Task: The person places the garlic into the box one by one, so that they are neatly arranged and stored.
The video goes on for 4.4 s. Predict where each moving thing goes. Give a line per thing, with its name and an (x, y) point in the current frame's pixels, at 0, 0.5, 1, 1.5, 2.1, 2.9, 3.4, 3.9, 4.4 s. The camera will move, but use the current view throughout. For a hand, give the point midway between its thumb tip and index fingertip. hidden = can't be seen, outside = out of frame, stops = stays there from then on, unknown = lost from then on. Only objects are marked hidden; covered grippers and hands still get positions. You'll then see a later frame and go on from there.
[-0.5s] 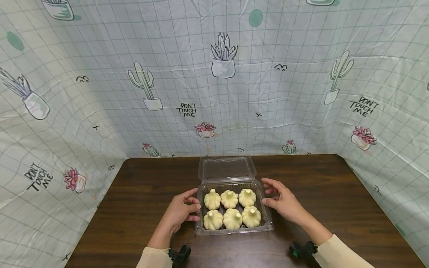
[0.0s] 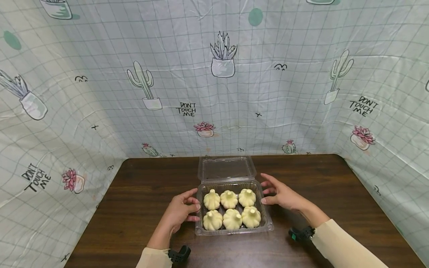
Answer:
right hand: (261, 185) (260, 185) (260, 182) (260, 184) (261, 187) (262, 191) (261, 191) (262, 192) (265, 200)

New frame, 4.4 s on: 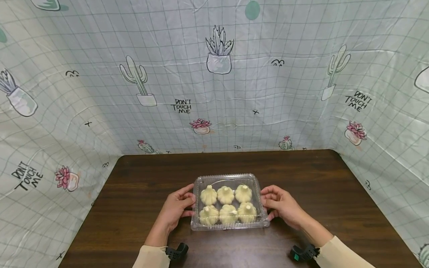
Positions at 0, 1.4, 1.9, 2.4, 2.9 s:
left hand: (196, 190) (193, 199) (196, 226) stops
right hand: (261, 196) (260, 223) (258, 226) stops

